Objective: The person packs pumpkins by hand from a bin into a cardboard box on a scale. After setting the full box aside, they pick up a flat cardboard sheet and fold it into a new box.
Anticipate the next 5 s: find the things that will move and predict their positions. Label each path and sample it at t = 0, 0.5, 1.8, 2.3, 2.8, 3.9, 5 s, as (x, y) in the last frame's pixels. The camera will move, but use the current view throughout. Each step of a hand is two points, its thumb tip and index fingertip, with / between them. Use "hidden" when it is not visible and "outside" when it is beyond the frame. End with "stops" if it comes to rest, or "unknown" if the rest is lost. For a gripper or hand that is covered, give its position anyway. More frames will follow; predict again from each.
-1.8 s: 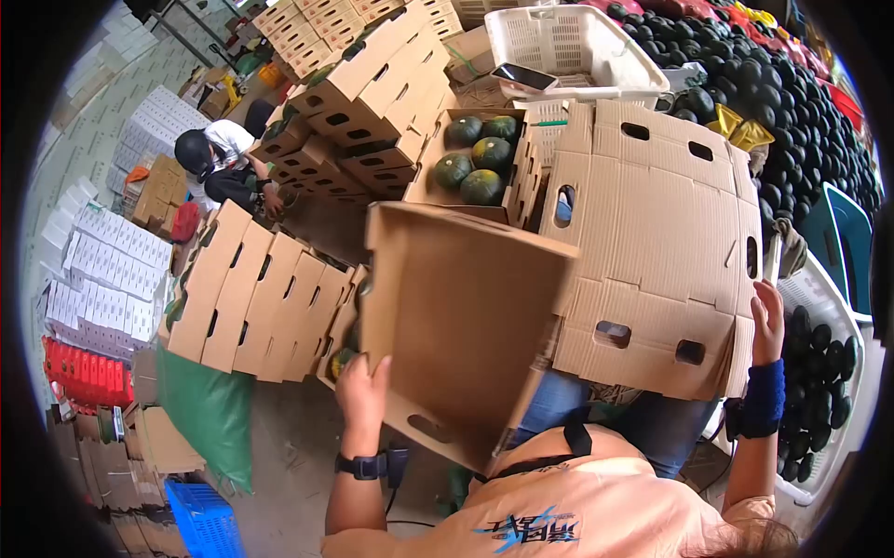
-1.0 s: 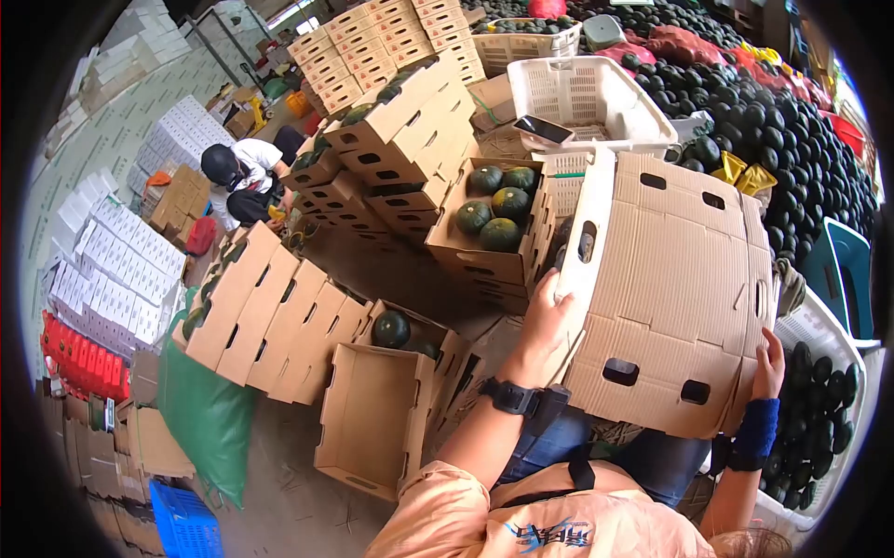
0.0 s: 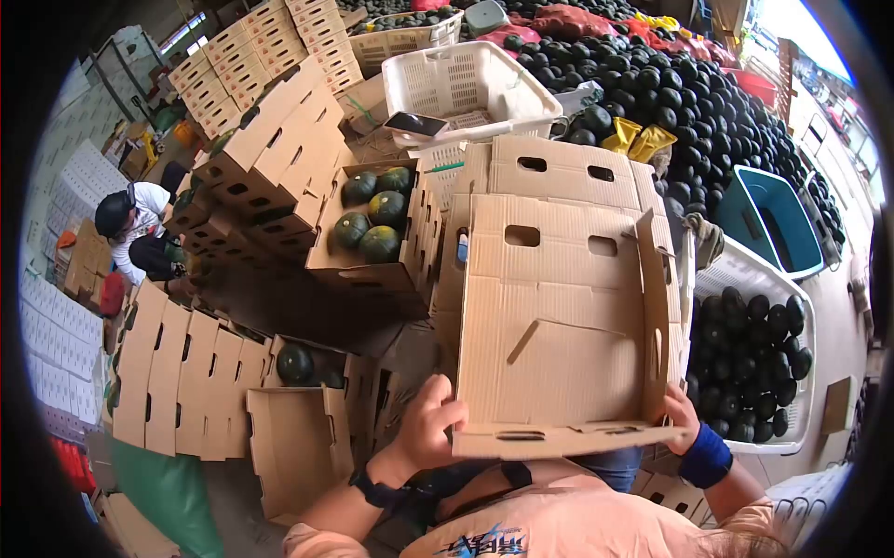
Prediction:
foldable cardboard box sheet: (562, 349) (560, 320) (568, 442) (550, 416) (291, 465) hidden hidden
foldable cardboard box sheet: (566, 174) (566, 174) (566, 174) (566, 174) (566, 174) hidden (563, 323)
left hand: (487, 437)/(455, 428) (518, 410)/(519, 393) (486, 391)/(476, 363) (460, 373)/(446, 352) (223, 480)/(202, 468) unknown
right hand: (648, 429)/(655, 422) (595, 404)/(589, 387) (637, 364)/(628, 360) (620, 323)/(622, 293) (658, 308)/(677, 283) unknown

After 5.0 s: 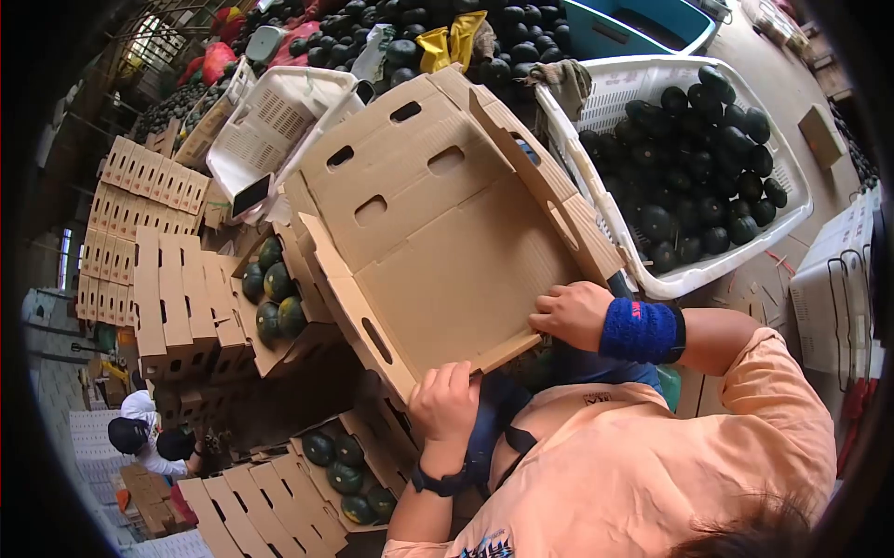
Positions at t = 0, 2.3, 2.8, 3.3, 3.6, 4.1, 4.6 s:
foldable cardboard box sheet: (454, 279) (373, 532) hidden hidden hidden hidden hidden
foldable cardboard box sheet: (374, 146) (374, 146) (411, 218) (331, 158) (377, 235) (444, 328) (439, 278)
left hand: (475, 381)/(465, 366) outside (332, 314)/(332, 309) (286, 409)/(214, 415) (259, 405)/(251, 358) (443, 434)/(429, 437) (475, 377)/(463, 360)
right hand: (554, 327)/(543, 320) (535, 196)/(535, 155) (560, 182)/(539, 165) (613, 124)/(618, 113) (653, 149)/(612, 119) (624, 351)/(621, 321) (555, 315)/(535, 305)

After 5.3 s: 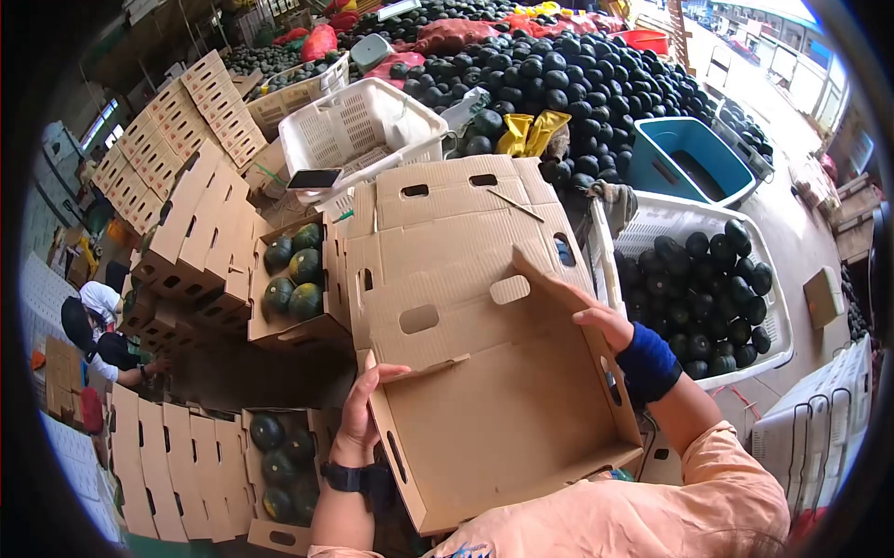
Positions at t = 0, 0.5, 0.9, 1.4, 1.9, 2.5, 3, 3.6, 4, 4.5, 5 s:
foldable cardboard box sheet: (500, 418) (506, 432) (509, 432) (319, 525) hidden hidden hidden hidden hidden hidden hidden
foldable cardboard box sheet: (454, 230) (454, 230) (454, 230) (454, 230) (454, 230) (454, 230) (463, 269) (474, 195) (495, 234) (484, 368) (461, 322)
left hand: (372, 375)/(400, 374) (422, 403)/(417, 379) (432, 384)/(426, 375) (251, 553)/(236, 543) (311, 478)/(299, 443) (368, 332)/(360, 323) (356, 321)/(334, 314) (308, 366)/(252, 341) (326, 351)/(313, 291) (435, 480)/(417, 469) (463, 424)/(455, 393)
right hand: (579, 319)/(574, 261) (559, 355)/(553, 342) (532, 347)/(516, 332) (767, 456)/(777, 466) (772, 474)/(815, 446) (639, 386)/(642, 380) (570, 285)/(569, 267) (644, 262)/(630, 247) (653, 249)/(654, 203) (609, 421)/(606, 406) (554, 400)/(538, 374)

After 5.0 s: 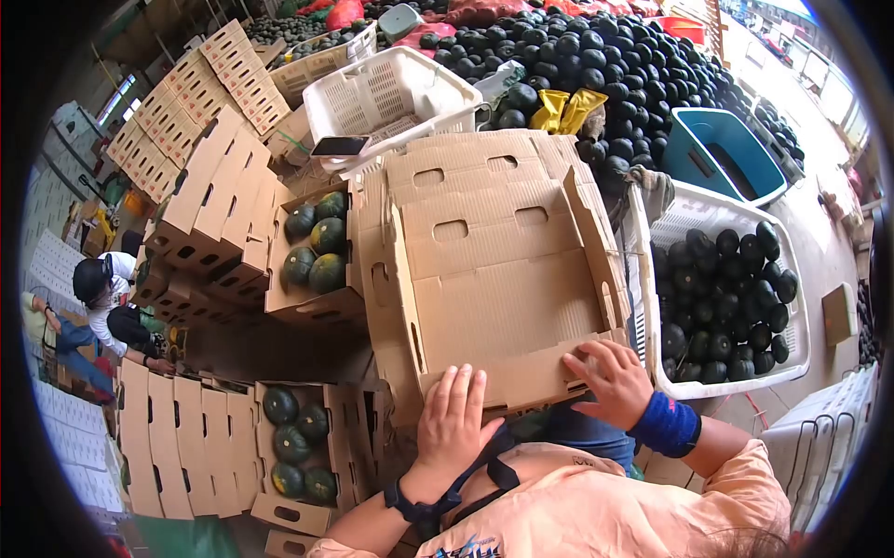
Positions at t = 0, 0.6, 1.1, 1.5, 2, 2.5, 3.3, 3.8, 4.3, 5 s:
foldable cardboard box sheet: (503, 310) (482, 416) (497, 429) (509, 428) (329, 470) (344, 511) hidden hidden hidden hidden
foldable cardboard box sheet: (468, 174) (468, 174) (468, 174) (468, 174) (468, 174) (468, 174) (558, 224) (595, 257) (643, 303) (544, 315)
left hand: (489, 412)/(483, 381) (368, 404)/(377, 351) (373, 375)/(386, 364) (445, 387)/(447, 359) (261, 500)/(250, 492) (276, 551)/(256, 518) (380, 316)/(355, 299) unknown
right hand: (583, 393)/(570, 366) (622, 455)/(585, 439) (612, 306)/(593, 298) (555, 355)/(543, 329) (610, 258)/(613, 232) (608, 268)/(615, 250) (594, 286)/(604, 249) unknown

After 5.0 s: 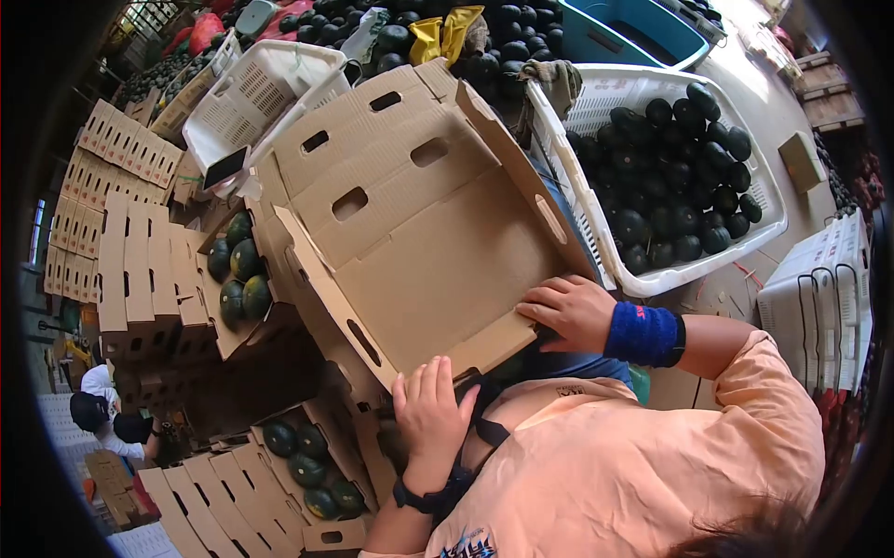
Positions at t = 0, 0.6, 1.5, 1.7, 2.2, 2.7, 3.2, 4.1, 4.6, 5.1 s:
foldable cardboard box sheet: (440, 272) (453, 370) (497, 379) (502, 369) (376, 537) outside stops
foldable cardboard box sheet: (349, 133) (349, 133) (349, 133) (349, 133) (349, 133) (388, 218) (374, 210) (324, 214) (372, 332) (388, 261)
left hand: (457, 385)/(447, 364) (328, 393)/(346, 359) (404, 360)/(393, 330) (402, 345)/(391, 338) outside (286, 434)/(240, 407) (312, 336)/(286, 336) (263, 446)/(247, 388) (366, 438)/(344, 438) (380, 370)/(335, 355)
right hand: (546, 331)/(525, 312) (576, 384)/(534, 363) (512, 295)/(497, 268) (500, 285)/(488, 263) (525, 151)/(518, 148) (514, 167)/(506, 152) (509, 200)/(499, 167) (612, 168)/(574, 120) (601, 288)/(589, 264) (536, 258)/(535, 227)

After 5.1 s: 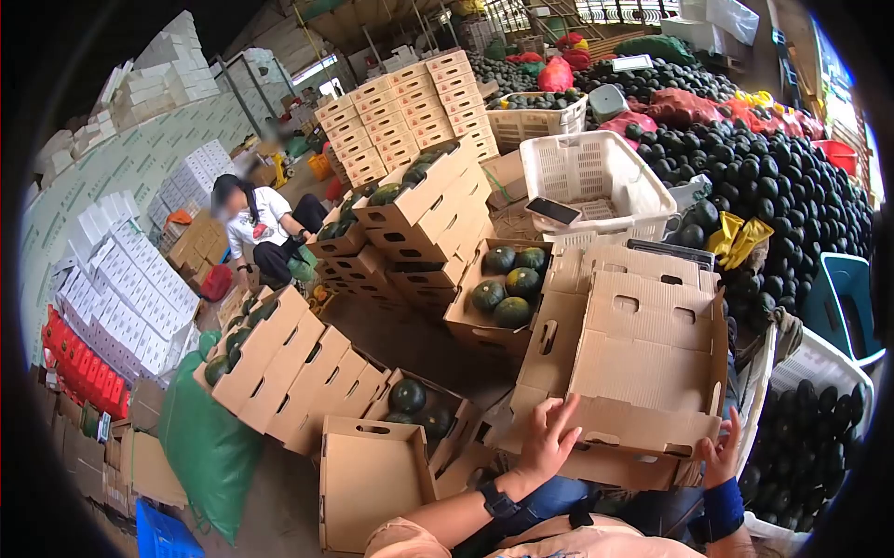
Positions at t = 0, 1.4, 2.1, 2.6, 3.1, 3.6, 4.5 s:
foldable cardboard box sheet: (645, 374) (636, 466) (628, 485) (437, 417) (372, 464) hidden hidden
foldable cardboard box sheet: (566, 314) (566, 314) (566, 314) (673, 358) (739, 351) (667, 334) (695, 407)
left hand: (581, 429)/(574, 396) (574, 407)/(572, 386) (593, 430)/(602, 413) (377, 443)/(354, 441) (307, 485)/(286, 439) (535, 372)/(519, 320) (539, 398)/(535, 394)
right hand: (705, 440)/(718, 422) (715, 413)/(724, 385) (669, 431)/(675, 418) (703, 388)/(704, 393) (722, 402)/(722, 360) (716, 381)/(719, 367) (747, 431)/(751, 431)

